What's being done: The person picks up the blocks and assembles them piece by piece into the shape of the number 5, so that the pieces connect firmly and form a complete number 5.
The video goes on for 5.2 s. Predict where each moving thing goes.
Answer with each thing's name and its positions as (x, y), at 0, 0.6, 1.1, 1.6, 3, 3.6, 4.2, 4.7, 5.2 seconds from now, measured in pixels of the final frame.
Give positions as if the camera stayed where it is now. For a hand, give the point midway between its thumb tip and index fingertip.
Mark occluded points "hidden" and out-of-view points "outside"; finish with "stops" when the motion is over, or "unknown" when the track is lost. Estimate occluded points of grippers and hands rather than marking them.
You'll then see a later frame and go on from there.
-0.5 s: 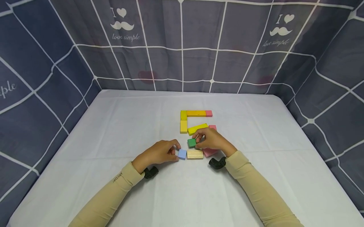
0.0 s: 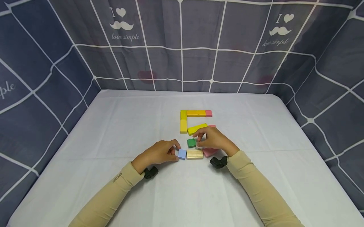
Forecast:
left hand: (177, 156) (177, 156) (177, 156) (177, 156) (177, 157) (179, 146) (187, 142) (190, 144) (190, 145)
right hand: (195, 143) (208, 140) (215, 142) (218, 145) (218, 149) stops

